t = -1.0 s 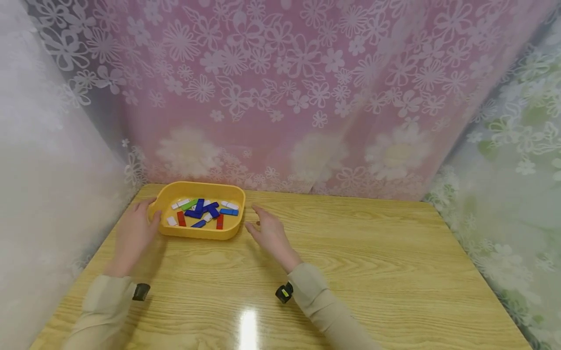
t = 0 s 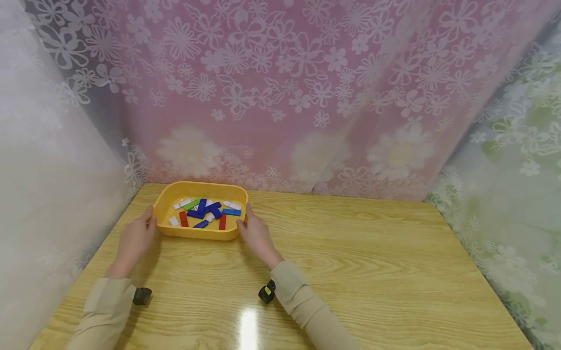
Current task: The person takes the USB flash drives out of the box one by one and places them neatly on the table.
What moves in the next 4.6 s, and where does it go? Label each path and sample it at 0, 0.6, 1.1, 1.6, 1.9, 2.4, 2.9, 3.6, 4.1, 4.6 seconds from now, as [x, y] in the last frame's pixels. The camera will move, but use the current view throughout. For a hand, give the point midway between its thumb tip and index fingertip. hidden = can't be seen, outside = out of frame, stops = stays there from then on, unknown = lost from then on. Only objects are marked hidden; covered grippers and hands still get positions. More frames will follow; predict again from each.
yellow plastic box: [201, 210] [216, 209] [227, 210] [236, 211] [242, 211] [252, 211] [262, 211] [276, 213] [282, 213] [283, 214]
left hand: [160, 211] [176, 211] [189, 212] [199, 213] [206, 213] [216, 213] [228, 213] [243, 214] [248, 214] [248, 213]
right hand: [249, 211] [264, 210] [276, 210] [286, 211] [292, 211] [301, 211] [311, 213] [326, 215] stops

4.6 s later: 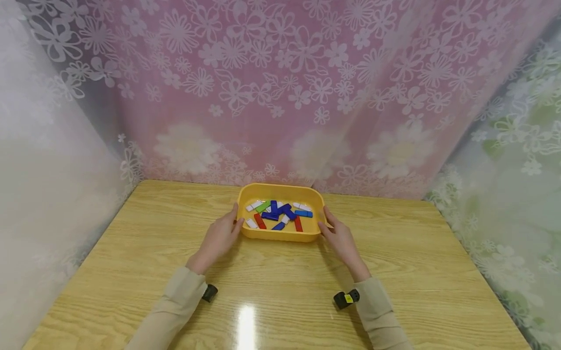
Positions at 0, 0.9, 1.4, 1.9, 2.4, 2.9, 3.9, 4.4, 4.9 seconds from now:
yellow plastic box: [281, 212] [282, 223] stops
dark blue USB flash drive: [273, 206] [273, 206] [273, 206] [273, 206] [273, 206] [273, 206] [273, 206] [279, 220] [279, 219]
left hand: [246, 211] [245, 223] [246, 225] [246, 226] [246, 226] [247, 216] [285, 215] stops
right hand: [328, 214] [330, 224] [331, 227] [313, 239] [306, 250] stops

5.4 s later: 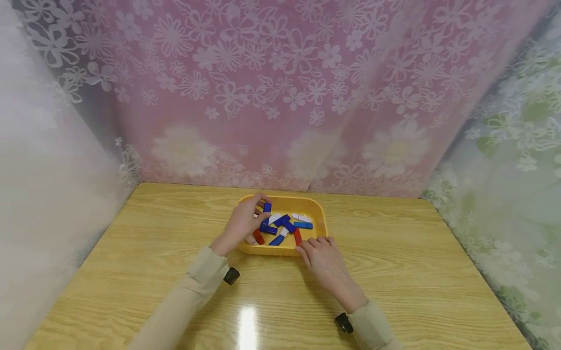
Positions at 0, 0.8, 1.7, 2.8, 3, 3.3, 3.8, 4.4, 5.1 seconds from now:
dark blue USB flash drive: [266, 211] [218, 245] [217, 272] [217, 277] stops
red USB flash drive: [259, 237] [259, 237] [259, 237] [259, 237] [259, 237] [259, 237] [259, 236] [264, 230] [262, 224]
left hand: [277, 209] [228, 238] [229, 266] [240, 229] [254, 224] [271, 231] [265, 238] [269, 237] [276, 219]

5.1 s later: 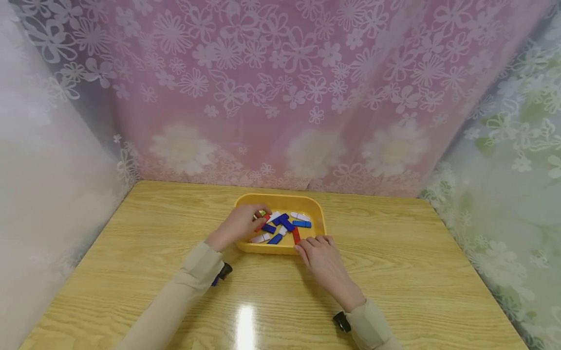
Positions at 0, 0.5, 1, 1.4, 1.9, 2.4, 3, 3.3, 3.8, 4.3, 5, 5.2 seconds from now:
red USB flash drive: [261, 223] [246, 229] [228, 252] [232, 271] [230, 273] [225, 277] stops
white USB flash drive: [261, 238] [261, 238] [261, 238] [261, 238] [261, 238] [261, 238] [261, 238] [261, 238] [261, 238] [264, 237] [266, 223] [265, 226]
left hand: [275, 218] [258, 223] [239, 244] [243, 262] [244, 265] [240, 269] [236, 244] [247, 229] [271, 225] [271, 238] [276, 223] [279, 223]

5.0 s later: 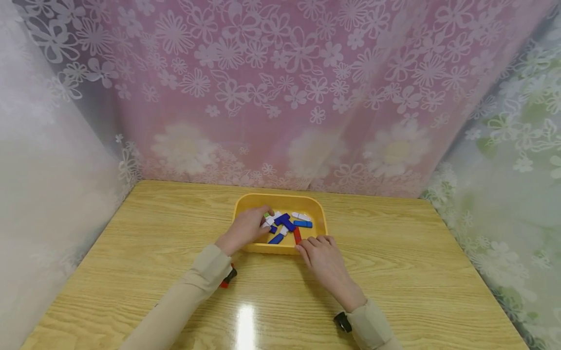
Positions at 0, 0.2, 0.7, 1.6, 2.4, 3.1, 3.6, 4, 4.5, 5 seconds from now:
white USB flash drive: [267, 223] [267, 225] [261, 230] [238, 270] [237, 273] stops
left hand: [277, 223] [280, 223] [275, 222] [250, 259] [251, 271] [246, 273] [241, 274] [243, 268] [245, 226] [267, 205]

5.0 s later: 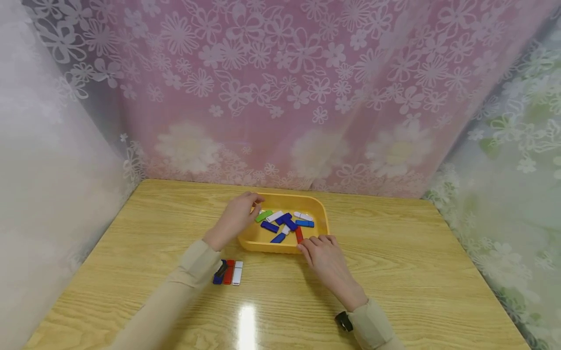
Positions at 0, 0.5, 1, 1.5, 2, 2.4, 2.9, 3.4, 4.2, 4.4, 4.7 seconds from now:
white USB flash drive: [257, 217] [260, 219] [264, 220] [266, 220] [267, 219] [265, 228] [258, 260] [253, 269] [248, 272] stops
left hand: [269, 205] [265, 210] [266, 217] [272, 220] [278, 217] [277, 223] [270, 255] [263, 264] [260, 269] [258, 269] [257, 256]

